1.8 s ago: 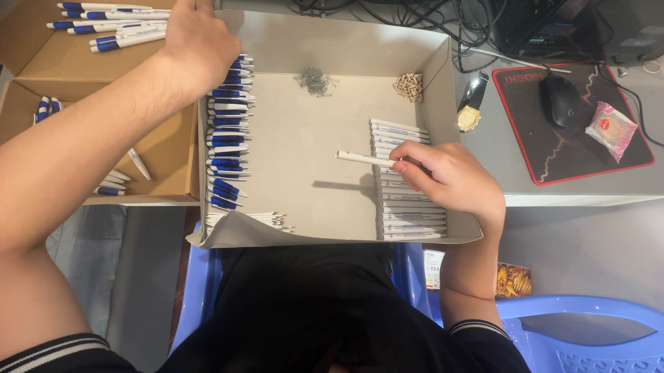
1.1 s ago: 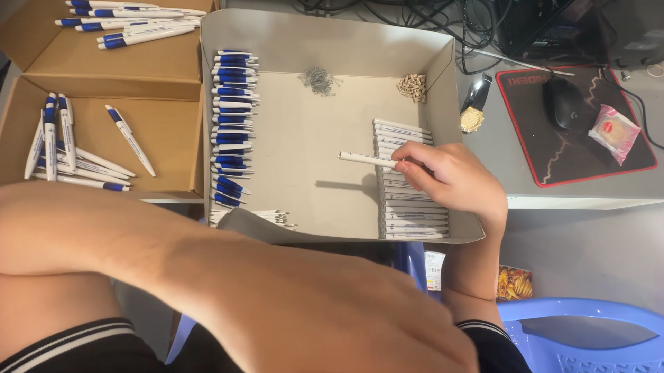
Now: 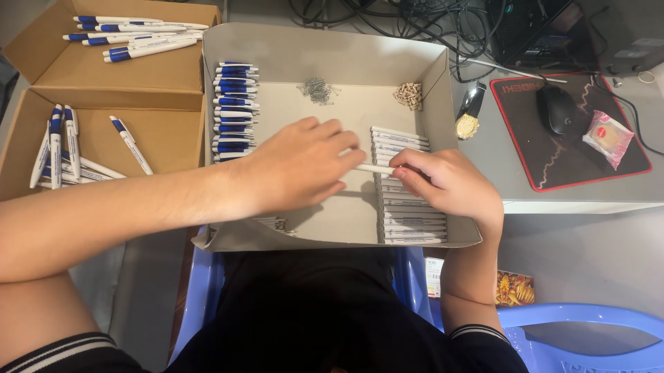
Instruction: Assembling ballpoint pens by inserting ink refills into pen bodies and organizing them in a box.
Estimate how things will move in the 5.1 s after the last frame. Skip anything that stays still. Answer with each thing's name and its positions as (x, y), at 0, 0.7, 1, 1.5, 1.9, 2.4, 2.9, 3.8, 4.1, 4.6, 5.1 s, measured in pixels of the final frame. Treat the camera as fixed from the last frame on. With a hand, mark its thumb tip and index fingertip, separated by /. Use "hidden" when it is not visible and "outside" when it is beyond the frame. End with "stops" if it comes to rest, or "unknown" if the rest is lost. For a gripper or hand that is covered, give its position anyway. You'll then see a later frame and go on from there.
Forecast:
white pen barrel: (382, 170) (380, 172) (384, 177) (396, 185) (394, 187) (392, 183) stops
thin white ink refill: hidden hidden hidden hidden hidden (352, 185) (337, 177) (303, 171) (288, 190) (260, 213) (262, 220)
left hand: (341, 182)/(355, 162) (337, 167)/(329, 171) (328, 176)/(342, 171) (336, 180)/(367, 162) (336, 178)/(340, 182) (322, 186)/(315, 187) (290, 178)/(281, 181) (260, 168)/(247, 171) (248, 175)/(237, 175) (231, 187)/(230, 185) (233, 190)/(235, 191)
right hand: (400, 167)/(395, 174) (401, 167)/(395, 175) (396, 178)/(392, 174) (391, 193)/(391, 177) (391, 188)/(389, 185) (394, 179)/(386, 182) stops

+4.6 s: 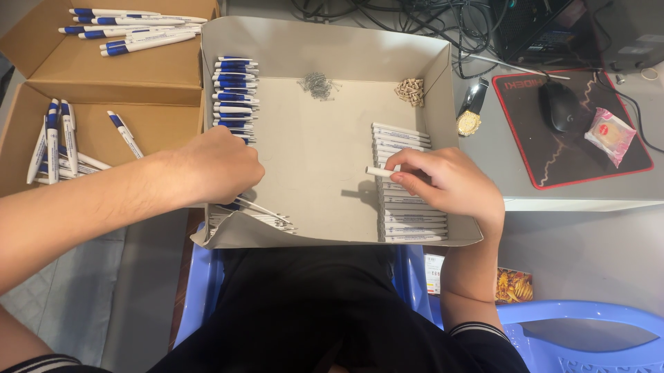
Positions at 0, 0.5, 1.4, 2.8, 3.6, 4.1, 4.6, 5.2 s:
left hand: (230, 182)/(228, 180) (232, 186)/(234, 186) (261, 214)/(261, 212) (354, 192)/(363, 196) stops
right hand: (397, 172)/(388, 171) (396, 173)/(388, 172) (395, 174)/(386, 171) (390, 181)/(386, 183) stops

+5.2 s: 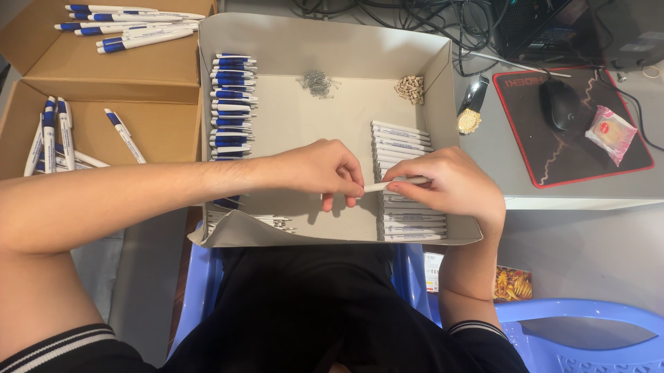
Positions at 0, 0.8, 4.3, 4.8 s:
left hand: (355, 194)/(361, 200) (327, 126)/(324, 126) unknown
right hand: (390, 182)/(386, 184) (392, 180)/(385, 181) (404, 164)/(400, 162) (394, 142)/(372, 130)

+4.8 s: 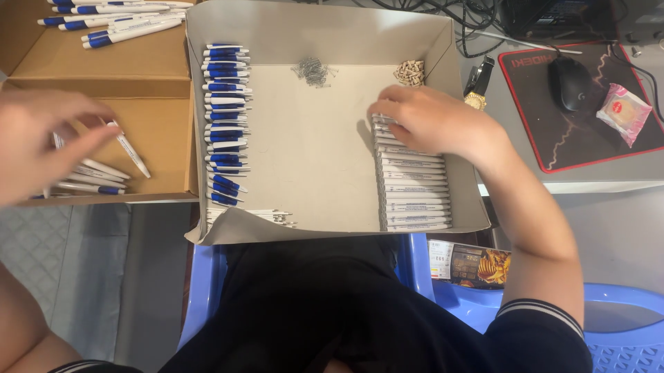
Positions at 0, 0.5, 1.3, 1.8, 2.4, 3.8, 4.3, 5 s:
white and blue ballpoint pen: (126, 143) (126, 143) (126, 143) (126, 145) (120, 125) (348, 167) (349, 159) (342, 160)
left hand: (115, 131)/(113, 120) (103, 146)/(94, 141) (113, 150)/(120, 143) (109, 141)/(127, 149) (127, 124)/(127, 122) (328, 170)/(350, 166) (301, 169)/(318, 156) (305, 170)/(318, 155)
right hand: (394, 127)/(371, 115) (382, 144)/(369, 129) (389, 137)/(374, 118) (393, 137)/(375, 119) (403, 135)/(371, 142) (381, 177)/(372, 172) (391, 161)/(416, 175) (391, 146)/(420, 178)

